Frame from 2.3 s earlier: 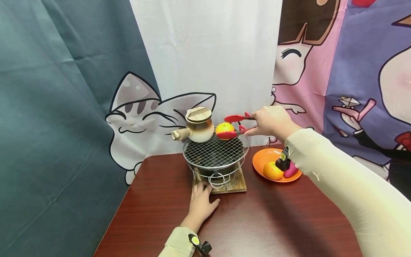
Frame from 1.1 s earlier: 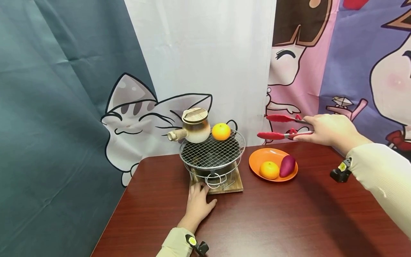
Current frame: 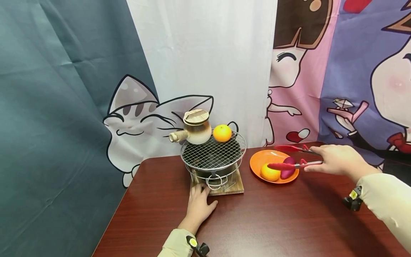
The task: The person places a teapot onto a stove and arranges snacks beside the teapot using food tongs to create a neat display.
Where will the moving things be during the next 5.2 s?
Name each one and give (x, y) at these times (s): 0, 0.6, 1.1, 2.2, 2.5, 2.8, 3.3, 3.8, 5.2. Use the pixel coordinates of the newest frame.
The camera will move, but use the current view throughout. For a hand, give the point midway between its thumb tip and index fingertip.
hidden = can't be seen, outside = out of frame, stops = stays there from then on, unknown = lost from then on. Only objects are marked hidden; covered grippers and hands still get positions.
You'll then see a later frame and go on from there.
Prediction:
red food tongs: (304, 157) (300, 167) (298, 169) (300, 159) (301, 154) (302, 148) (301, 140) (297, 133) (274, 133)
orange: (270, 172) (270, 172) (270, 171) (271, 164) (271, 158) (271, 152) (269, 144) (265, 137) (243, 139)
right hand: (309, 160) (306, 170) (304, 172) (306, 163) (307, 157) (308, 151) (306, 142) (303, 135) (279, 134)

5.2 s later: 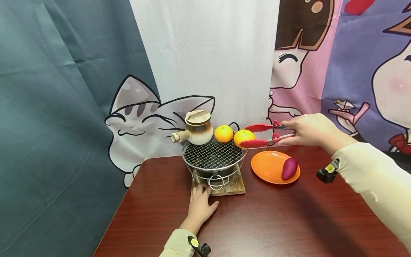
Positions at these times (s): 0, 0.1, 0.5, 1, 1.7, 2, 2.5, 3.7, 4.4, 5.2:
red food tongs: (276, 133) (274, 134) (268, 136) (263, 137) (265, 137) (270, 136) (293, 137) (315, 162) (316, 162) (307, 164)
orange: (245, 139) (243, 140) (237, 142) (233, 144) stops
purple sweet potato: (290, 168) (290, 168) (290, 168) (290, 168) (290, 168) (290, 168) (290, 168) (290, 168) (290, 168) (279, 164)
right hand: (281, 135) (279, 136) (272, 137) (268, 138) (268, 138) (275, 138) (298, 139) (322, 165) (322, 166) (313, 169)

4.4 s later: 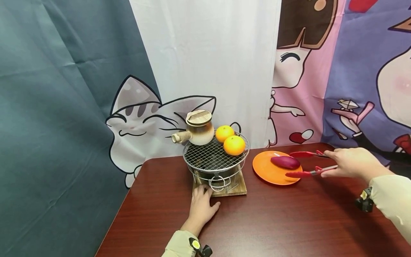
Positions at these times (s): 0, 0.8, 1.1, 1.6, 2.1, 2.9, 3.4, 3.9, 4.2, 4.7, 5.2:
red food tongs: (319, 163) (310, 165) (311, 162) (312, 155) (310, 148) (301, 136) (294, 133) (279, 134) (267, 137) (249, 145) (240, 151)
purple sweet potato: (285, 162) (281, 166) (282, 164) (280, 156) (275, 148) (263, 137) (254, 134) (236, 137) (224, 139) (211, 151) (207, 157)
right hand: (325, 167) (316, 170) (317, 168) (317, 161) (314, 152) (306, 140) (299, 137) (285, 139) (272, 140) (255, 150) (248, 156)

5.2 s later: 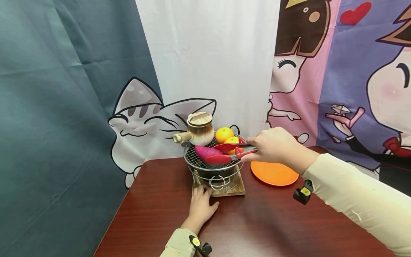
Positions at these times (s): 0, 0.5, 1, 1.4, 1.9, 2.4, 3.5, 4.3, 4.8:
red food tongs: (240, 150) (238, 151) (236, 150) (235, 149) (237, 149) (243, 143) (291, 125) (324, 129) (325, 143)
right hand: (248, 155) (243, 154) (241, 151) (241, 151) (243, 150) (248, 146) (297, 132) (330, 131) (332, 146)

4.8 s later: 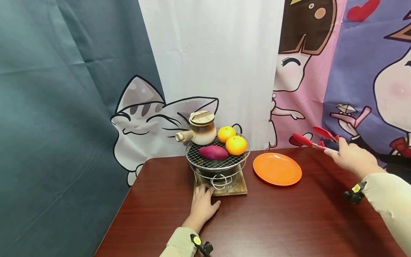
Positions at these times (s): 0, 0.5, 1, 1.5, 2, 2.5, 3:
red food tongs: (329, 143) (326, 156) (325, 163) (325, 166) stops
right hand: (336, 146) (332, 157) (332, 169) (332, 173) (334, 177) (332, 176) (333, 174)

